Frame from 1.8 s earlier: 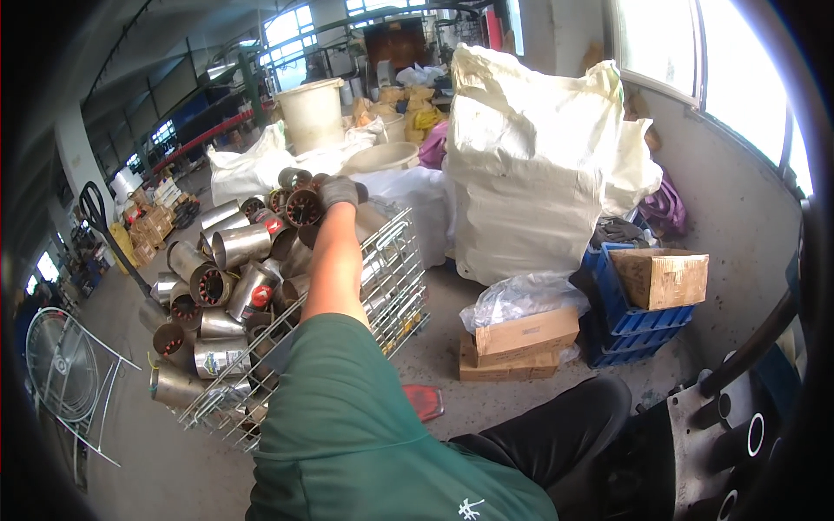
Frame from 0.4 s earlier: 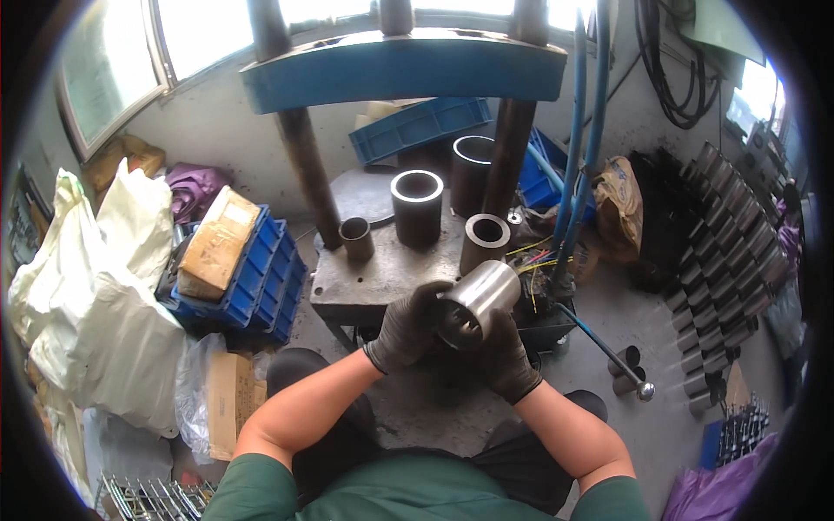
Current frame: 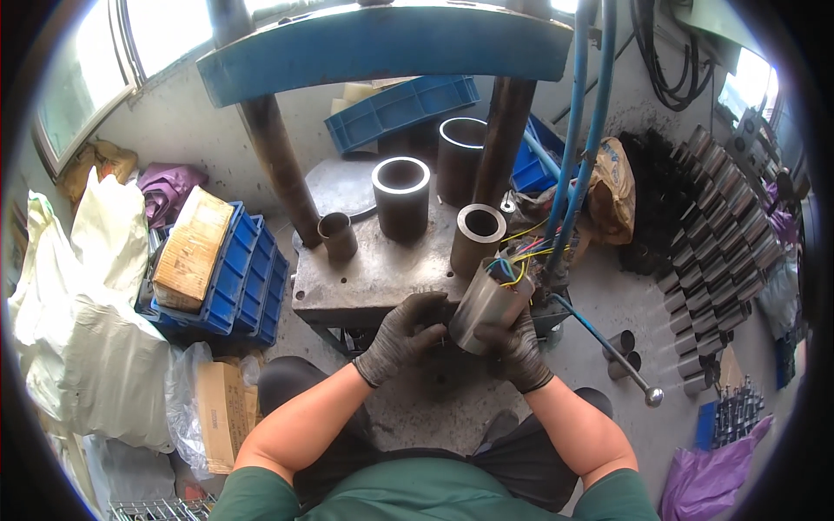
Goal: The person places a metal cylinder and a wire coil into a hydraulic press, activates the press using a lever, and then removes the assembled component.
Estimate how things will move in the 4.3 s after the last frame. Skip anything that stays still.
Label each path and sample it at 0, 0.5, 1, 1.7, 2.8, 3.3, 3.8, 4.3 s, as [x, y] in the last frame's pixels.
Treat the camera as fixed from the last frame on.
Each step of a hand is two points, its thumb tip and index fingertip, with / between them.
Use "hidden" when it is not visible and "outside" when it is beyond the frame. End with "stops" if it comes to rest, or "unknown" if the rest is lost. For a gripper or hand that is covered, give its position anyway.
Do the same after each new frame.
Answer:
shiny steel motor housing: [489, 307] [457, 311] [450, 286] [423, 153] [400, 153] stops
stator coil with colored wires: [504, 271] [451, 311] [423, 285] hidden hidden hidden hidden hidden
blue press lever with ball knob: [606, 345] [606, 345] [606, 345] [606, 345] [606, 345] [607, 344] [607, 278] [613, 281]
left hand: [444, 333]/[442, 295] [467, 350]/[430, 265] [449, 315]/[404, 246] [435, 270]/[419, 248] [441, 279]/[434, 259] [405, 274]/[402, 257] [457, 285]/[436, 252] [498, 260]/[470, 226]
right hand: [485, 326]/[486, 284] [456, 329]/[467, 289] [495, 304]/[474, 278] [423, 139]/[438, 110] [443, 192]/[448, 169] [656, 371]/[663, 361] [675, 238]/[681, 229] [673, 241]/[671, 230]

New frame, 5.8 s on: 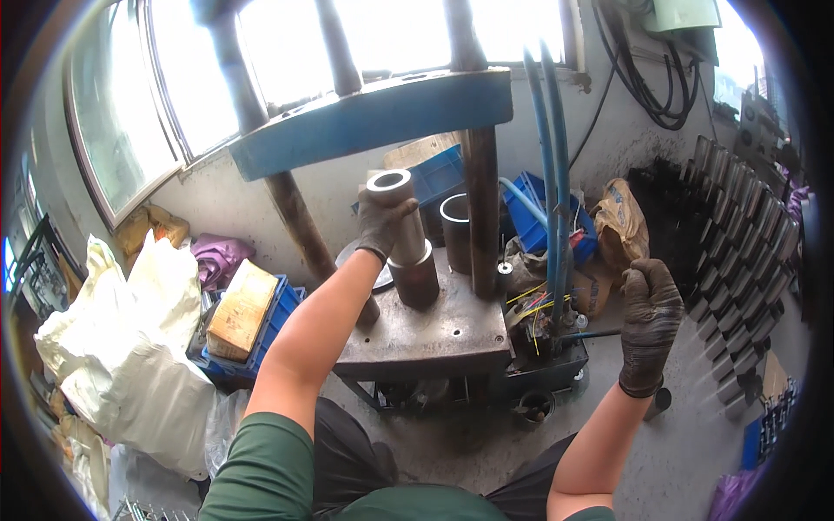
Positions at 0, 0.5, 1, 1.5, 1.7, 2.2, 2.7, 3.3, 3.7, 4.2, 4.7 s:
small thin-walled steel tube: [367, 311] [363, 299] [356, 221] [385, 160] [388, 161] [382, 160] [392, 163] [393, 171] [389, 176] [395, 185] [395, 193]
blue press lever with ball knob: [599, 333] [594, 339] [596, 344] [591, 347] [581, 348] [559, 386] [570, 401] [559, 398] [557, 398] stops
left hand: [415, 201]/[392, 187] [377, 299]/[348, 293] [381, 222]/[362, 206] [403, 160]/[374, 154] [411, 170]/[379, 166] [414, 170]/[380, 172] [417, 171]/[384, 170] [417, 177]/[389, 164] [418, 179]/[381, 168] [422, 188]/[383, 173] [420, 194]/[391, 180]
right hand: [635, 272]/[631, 269] [639, 277]/[638, 266] [629, 283]/[626, 285] [630, 292]/[627, 275] [621, 304]/[620, 283] [586, 442]/[587, 428] [583, 469]/[598, 471] [586, 463]/[598, 467] [588, 457]/[598, 463] stops

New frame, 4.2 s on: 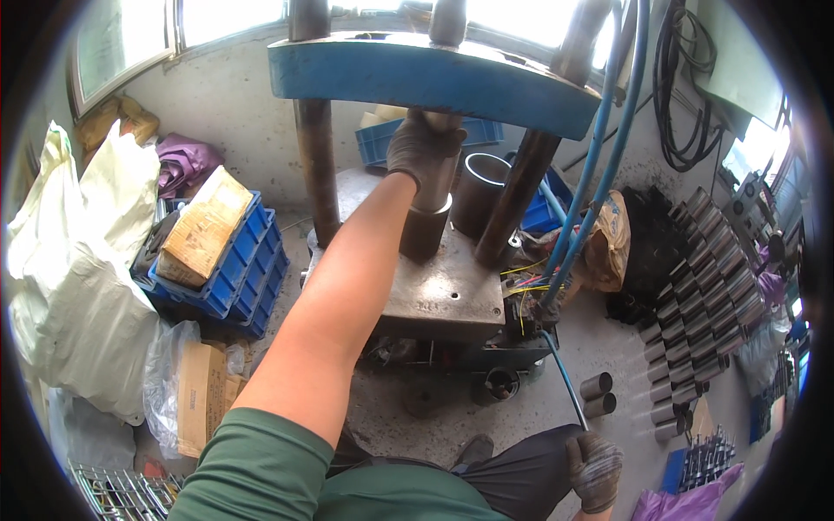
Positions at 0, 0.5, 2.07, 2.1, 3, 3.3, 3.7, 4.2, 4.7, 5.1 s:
shiny steel motor housing: [435, 186] [435, 186] [435, 186] [435, 186] [435, 186] [427, 172] [436, 172] [440, 172] [417, 149] [437, 255]
small thin-walled steel tube: [440, 122] [436, 131] [360, 243] [355, 240] [348, 246] stops
blue press lever with ball knob: [567, 384] [567, 381] [596, 338] [597, 342] [584, 361] stops
left hand: [463, 135]/[421, 106] [459, 141]/[426, 115] [378, 247]/[355, 222] [368, 245]/[346, 220] [383, 239]/[373, 217] [422, 257]/[414, 237] [427, 253]/[422, 239] [440, 259]/[431, 242] [443, 261]/[433, 240] [408, 248]/[423, 247]
right hand: [571, 442]/[577, 449] [571, 440]/[578, 448] [651, 307]/[651, 295] [649, 320]/[649, 309] [465, 248]/[472, 221] [430, 163]/[474, 122] [425, 157]/[465, 128] [429, 152]/[468, 128] [454, 122]/[452, 119] [465, 282]/[462, 266]

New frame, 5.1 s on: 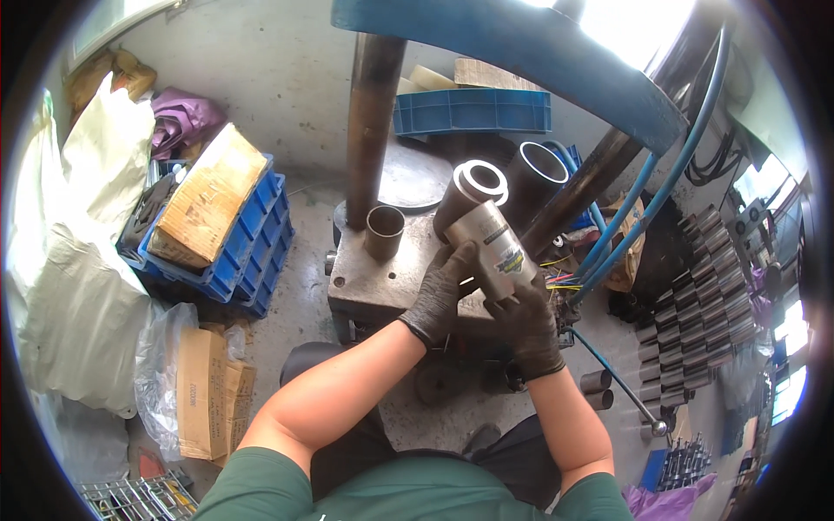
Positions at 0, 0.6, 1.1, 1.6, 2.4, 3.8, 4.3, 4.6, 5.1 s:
shiny steel motor housing: [493, 253] [489, 286] [524, 284] [550, 297] [586, 342] hidden [571, 455] [578, 441] [596, 400]
left hand: [466, 244]/[474, 240] [440, 249]/[479, 275] [492, 292]/[474, 247] [505, 332]/[480, 257] [495, 376]/[511, 307] [471, 325]/[490, 289] [451, 316]/[463, 293] [449, 316]/[463, 292] [442, 318]/[458, 292]
right hand: [522, 286]/[515, 267] [495, 338]/[529, 299] [523, 326]/[522, 310] [529, 326]/[521, 310] [529, 328]/[538, 307] [560, 386]/[562, 386] [548, 457]/[545, 457] [555, 441]/[553, 441] [571, 394]/[568, 395]

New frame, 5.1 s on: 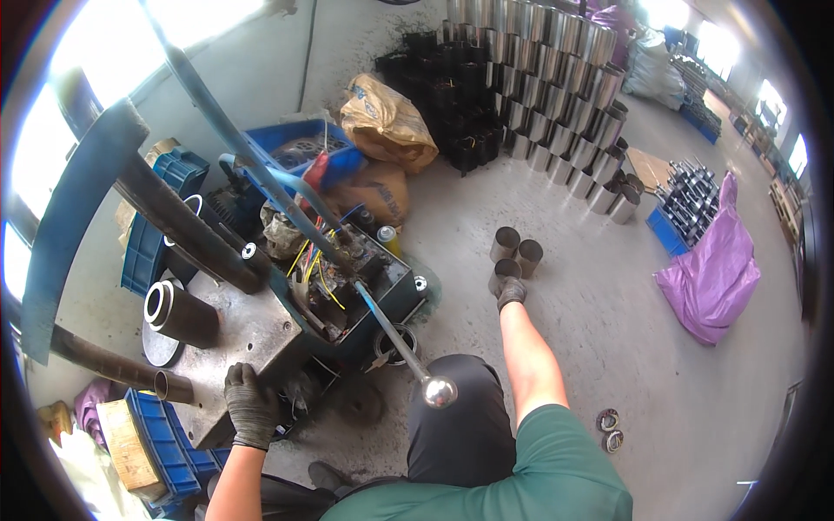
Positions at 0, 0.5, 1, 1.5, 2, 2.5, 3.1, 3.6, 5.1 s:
shiny steel motor housing: [504, 276] [478, 279] [478, 279] [478, 279] hidden hidden hidden hidden hidden
thick-walled narrow steel sleeve: [156, 303] [156, 303] [156, 303] [168, 292] [178, 290] hidden hidden [224, 374] hidden
wide steel support cylinder: [185, 318] [185, 318] [185, 318] [185, 302] [200, 299] [238, 310] [250, 330] [246, 334] [233, 348]
left hand: [262, 391]/[245, 368] [265, 395]/[248, 371] [244, 366]/[242, 362] [224, 346]/[225, 336] [213, 346]/[213, 340] [219, 340]/[201, 327] [215, 358]/[207, 331] [178, 399]/[168, 385] [254, 345]/[218, 321]
right hand: [501, 275]/[501, 278] [453, 312]/[454, 306] [299, 366]/[298, 351] [158, 334]/[144, 300] [180, 332]/[161, 306] [241, 340]/[223, 298] [252, 337]/[246, 281] [241, 330]/[243, 312] [288, 301]/[284, 292]

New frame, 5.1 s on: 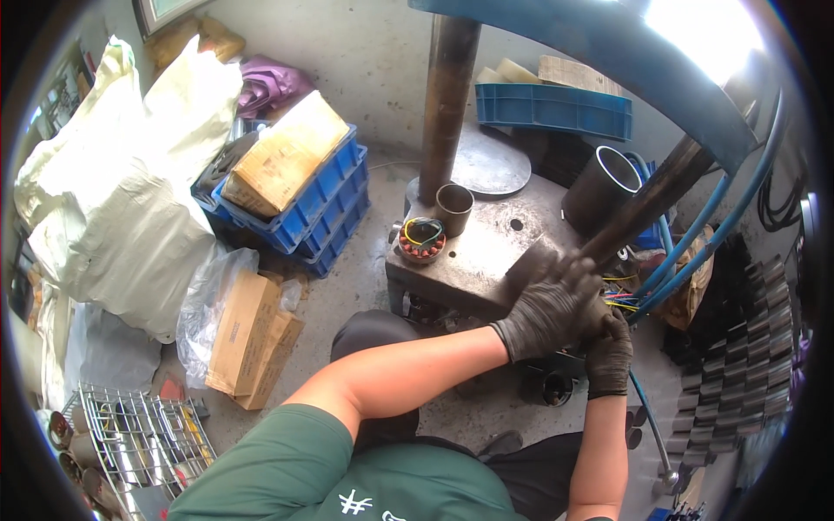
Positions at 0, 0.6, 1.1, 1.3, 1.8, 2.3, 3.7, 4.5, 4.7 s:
stator coil with colored wires: [421, 241] [421, 241] [421, 241] [421, 241] [421, 241] [428, 239] [546, 387] [477, 517] outside
thick-walled narrow steel sleeve: hidden [604, 329] [599, 297] [597, 290] [592, 283] [601, 274] stops
wide steel support cylinder: [538, 272] [548, 266] [531, 219] [538, 220] [533, 201] [538, 206] stops
left hand: [580, 312]/[590, 269] [572, 316]/[580, 301] [520, 208]/[517, 188] [513, 224]/[505, 214] [534, 242]/[525, 212] [433, 251]/[420, 225] [516, 354]/[547, 313] [481, 262]/[490, 248] [485, 260]/[493, 245]
right hand: [611, 317]/[605, 301] [633, 336]/[630, 323] [603, 309]/[611, 293] [602, 308]/[606, 290] [592, 308]/[619, 288] [600, 296]/[618, 280] [552, 387]/[558, 366] [477, 514]/[474, 520] outside

